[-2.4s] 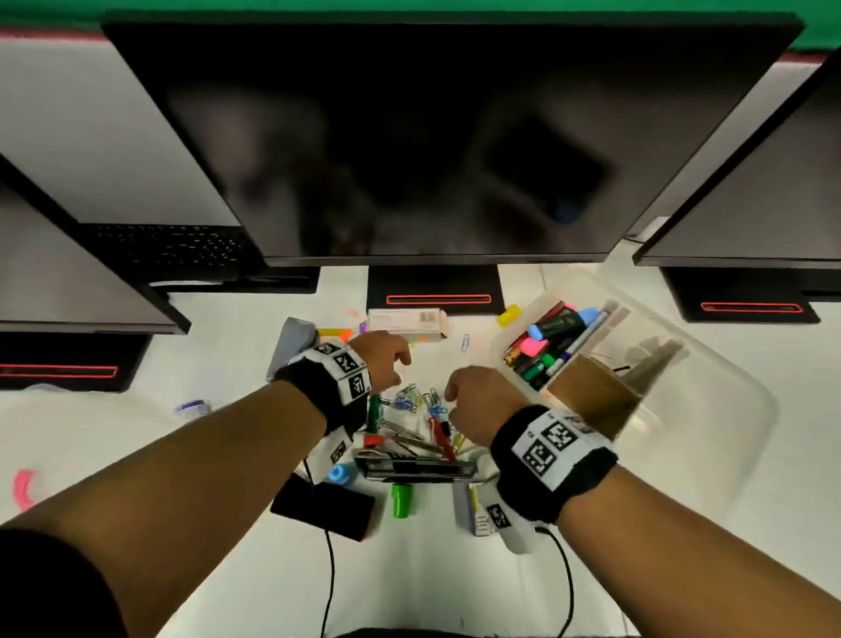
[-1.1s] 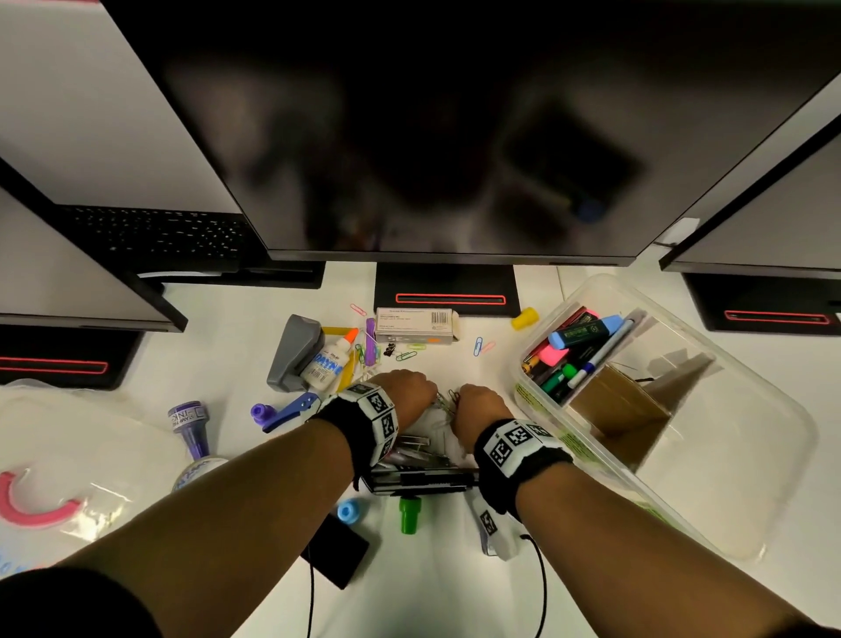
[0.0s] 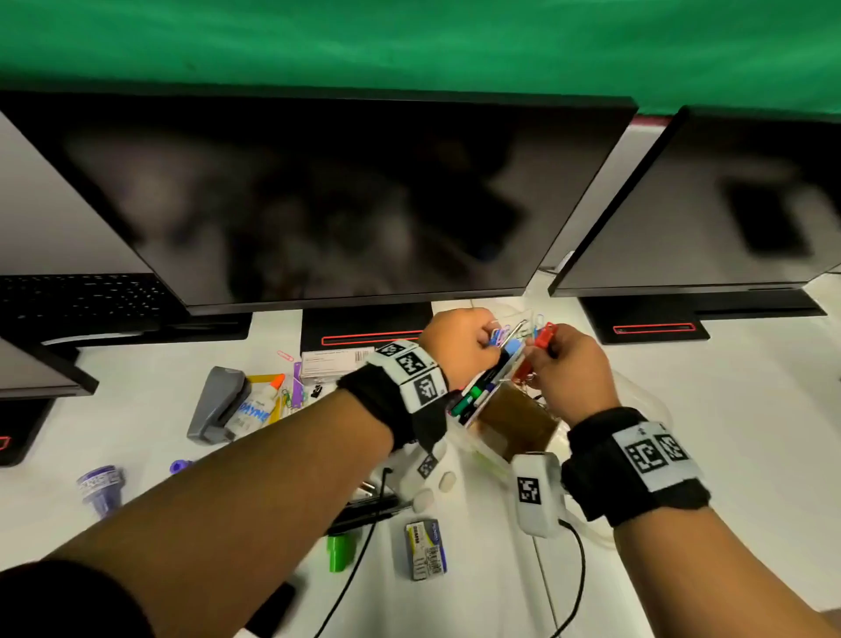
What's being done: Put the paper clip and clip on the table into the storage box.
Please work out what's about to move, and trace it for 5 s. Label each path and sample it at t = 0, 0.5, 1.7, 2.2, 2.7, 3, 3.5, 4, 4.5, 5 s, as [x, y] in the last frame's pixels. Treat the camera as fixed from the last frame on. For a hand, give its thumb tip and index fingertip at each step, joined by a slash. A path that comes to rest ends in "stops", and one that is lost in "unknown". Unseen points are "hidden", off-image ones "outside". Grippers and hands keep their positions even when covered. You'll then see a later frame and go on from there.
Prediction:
bunch of clips with red clip: [523, 337] [537, 391] hidden hidden hidden hidden hidden hidden hidden hidden
bunch of metal clips: hidden hidden [349, 438] [341, 443] [346, 419] [387, 373] [555, 366] [537, 387] stops
left hand: [494, 347]/[494, 339] [533, 355]/[546, 339] [329, 468]/[319, 435] [322, 435]/[329, 425] [326, 418]/[337, 386] [370, 364]/[381, 343] [531, 361]/[533, 343] [491, 347]/[510, 339] [500, 368]/[521, 346] [514, 324]/[517, 327]
right hand: [526, 342]/[524, 344] [567, 369]/[559, 356] [350, 459]/[358, 427] [351, 453]/[347, 445] [362, 429]/[359, 424] [401, 387]/[400, 382] [578, 373]/[580, 369] [554, 383]/[572, 373] [550, 357]/[550, 359] [528, 356]/[524, 342]

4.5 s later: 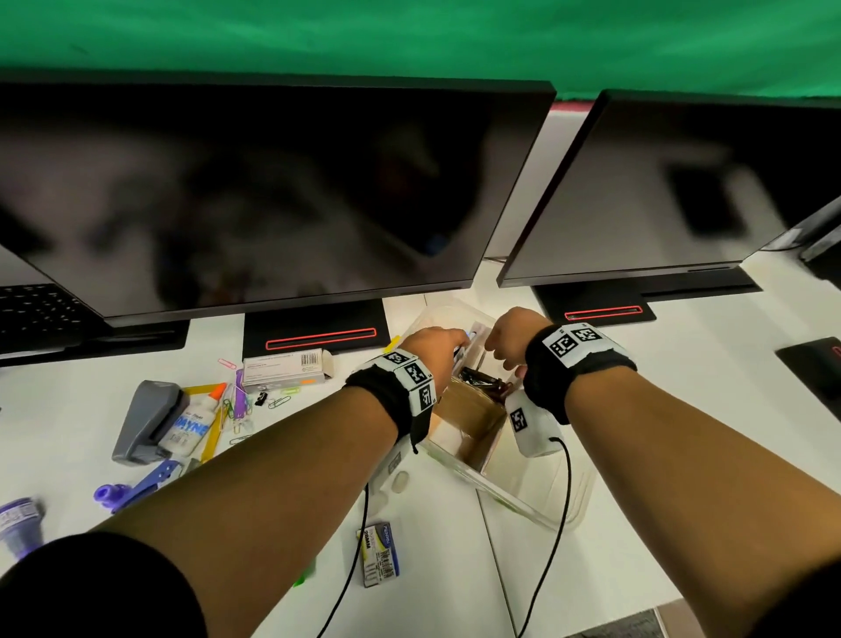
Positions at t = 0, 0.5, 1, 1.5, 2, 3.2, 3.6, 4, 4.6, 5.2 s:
bunch of clips with purple clip: hidden hidden hidden hidden hidden hidden [232, 459] [232, 459] [270, 464] [281, 442]
white barcode box: [286, 368] [286, 368] [286, 368] [286, 368] [286, 368] [316, 374] stops
gray stapler: [146, 421] [146, 421] [146, 421] [146, 421] [146, 421] [146, 421] [146, 421] [118, 418] stops
white glue bottle with orange tip: [191, 424] [191, 424] [191, 424] [191, 424] [191, 424] [191, 424] [186, 410] [162, 424] [142, 443] [142, 443]
left hand: [447, 363]/[468, 340] [455, 319]/[459, 322] [458, 317]/[465, 314] [268, 365]/[285, 356] [237, 431]/[251, 407] [271, 447]/[280, 423] [189, 445]/[209, 417] [181, 457]/[184, 427] [257, 466]/[261, 412] [273, 445]/[275, 436]
right hand: [497, 350]/[499, 350] [474, 349]/[470, 335] [478, 327]/[473, 336] [458, 332]/[447, 320] [306, 412]/[330, 388] [298, 395]/[298, 364] [266, 440]/[263, 418] [229, 424]/[215, 399] [297, 482]/[294, 407] [289, 438]/[295, 437]

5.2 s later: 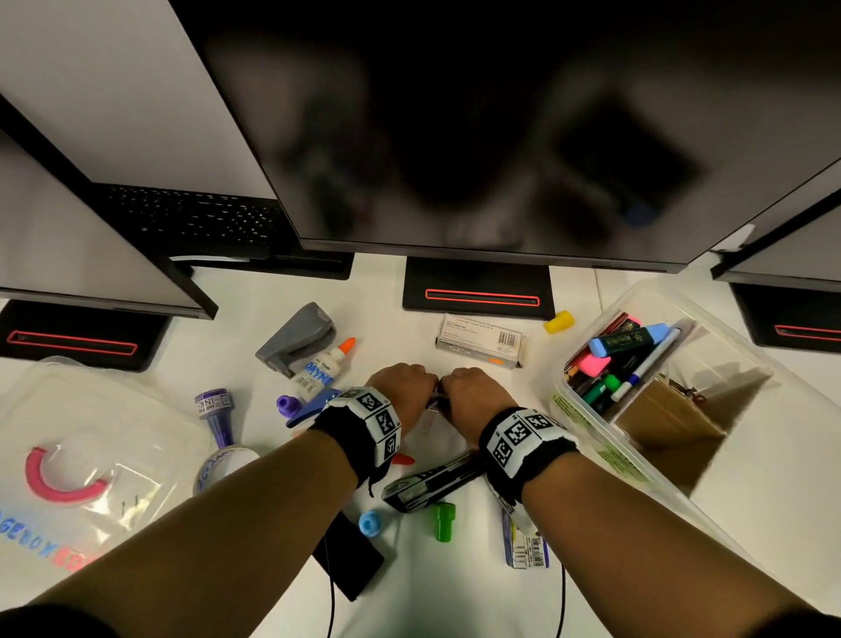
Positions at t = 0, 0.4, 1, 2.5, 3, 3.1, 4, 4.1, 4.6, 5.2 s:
bunch of clips with purple clip: [438, 397] [451, 363] [780, 339] hidden hidden hidden hidden hidden hidden hidden
small bunch of paper clips: hidden [440, 403] [440, 403] [440, 403] [440, 403] [440, 403] [407, 410] [407, 406] [423, 402] [465, 385]
left hand: [428, 397]/[427, 388] [438, 355]/[443, 355] [743, 339]/[748, 341] [507, 312]/[519, 312] [404, 469]/[399, 381] [410, 463]/[406, 381] [386, 400]/[396, 389] [379, 398]/[394, 387] [381, 411]/[391, 394] [393, 428]/[398, 408]
right hand: [444, 394]/[446, 394] [463, 355]/[463, 362] [802, 342]/[788, 346] [580, 333]/[570, 335] [458, 441]/[479, 390] [460, 428]/[476, 387] [422, 410]/[413, 393] [425, 406]/[417, 399] [438, 422]/[440, 408] [464, 402]/[469, 408]

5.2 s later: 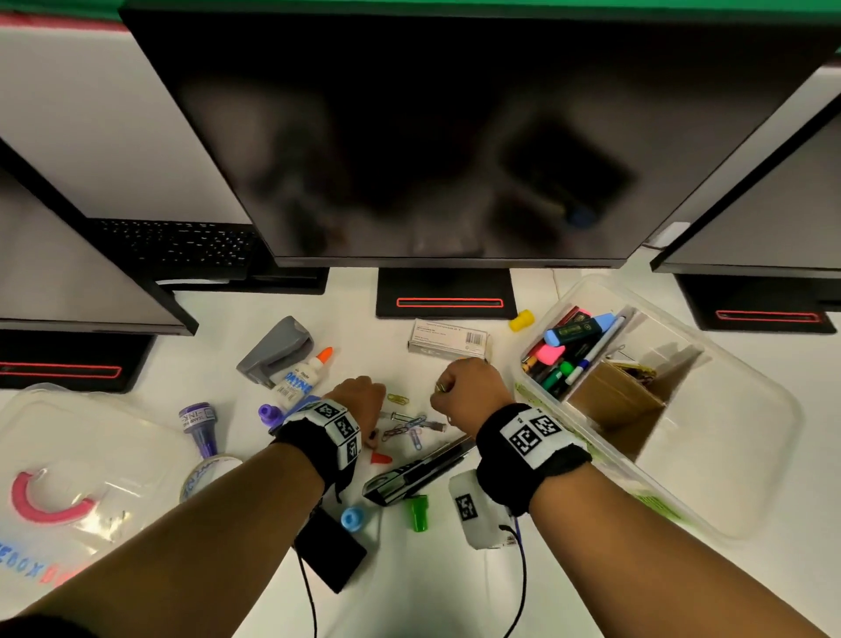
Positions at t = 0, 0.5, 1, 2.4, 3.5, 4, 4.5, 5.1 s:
small bunch of paper clips: [440, 387] [631, 357] hidden hidden hidden hidden hidden hidden
bunch of colored paper clips: [411, 424] [411, 424] [411, 424] [463, 359] hidden hidden hidden hidden
left hand: [372, 429]/[375, 410] [379, 414]/[378, 406] [390, 411]/[389, 407] [457, 350]/[454, 350] [485, 335]/[494, 334] [413, 452]/[404, 436] [389, 447]/[386, 432] [282, 412]/[281, 412]
right hand: [433, 395]/[437, 400] [640, 343]/[650, 344] [476, 343]/[473, 347] [488, 362]/[483, 369] [527, 365]/[522, 363] [416, 435]/[418, 437] [431, 432]/[427, 425] [366, 464]/[356, 448]

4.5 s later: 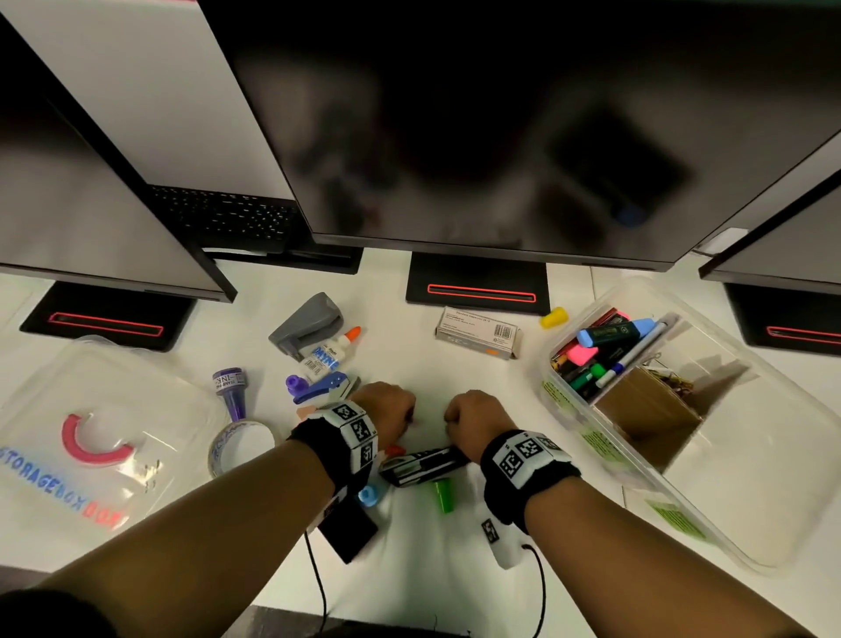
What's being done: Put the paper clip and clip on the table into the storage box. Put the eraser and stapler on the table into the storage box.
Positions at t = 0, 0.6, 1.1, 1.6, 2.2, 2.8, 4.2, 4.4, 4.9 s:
green stamp: [444, 495] [444, 495] [444, 495] [444, 495] [444, 495] [444, 495] [413, 445] [377, 448] [455, 400]
light blue stamp: [369, 495] [369, 495] [369, 495] [369, 495] [369, 495] [369, 495] [369, 495] [392, 474] [454, 417]
pink stamp: hidden [311, 432] [311, 432] hidden hidden hidden [322, 420] [323, 427] [354, 406]
clear glue bottle with red tip: hidden [350, 447] [400, 420] [409, 421] [420, 422] [418, 423] [398, 394] stops
left hand: [408, 430]/[407, 415] [309, 385]/[307, 385] [301, 395]/[300, 395] [427, 402]/[442, 396] [402, 435]/[413, 401] [402, 431]/[410, 403] [296, 418]/[327, 410] [308, 422]/[334, 405] [362, 416]/[359, 403]
right hand: [451, 420]/[447, 412] [384, 443]/[376, 427] [417, 390]/[421, 398] [441, 386]/[419, 403] [674, 337]/[684, 336] [482, 466]/[486, 436] [424, 450]/[413, 436] [395, 448]/[379, 437] [461, 406]/[450, 383]

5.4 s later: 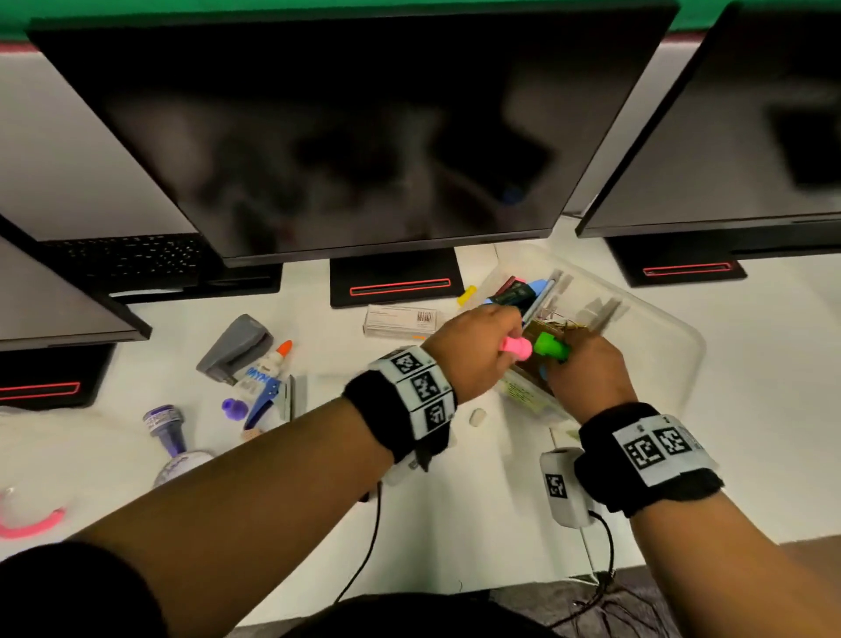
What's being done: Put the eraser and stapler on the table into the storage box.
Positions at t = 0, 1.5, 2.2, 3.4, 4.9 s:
green stamp: [551, 347] hidden hidden [527, 373] hidden
small purple stamp: [234, 409] [233, 406] [237, 406] hidden [537, 370]
small pinkish-brown eraser: hidden [364, 374] [398, 357] hidden hidden
left hand: [513, 347]/[516, 333] [228, 433]/[244, 422] [261, 445]/[270, 430] [356, 344]/[374, 336] [342, 431]/[348, 422]
right hand: [548, 358]/[551, 343] [371, 388]/[356, 373] [390, 361]/[386, 357] [470, 415]/[452, 403] [434, 428]/[436, 412]

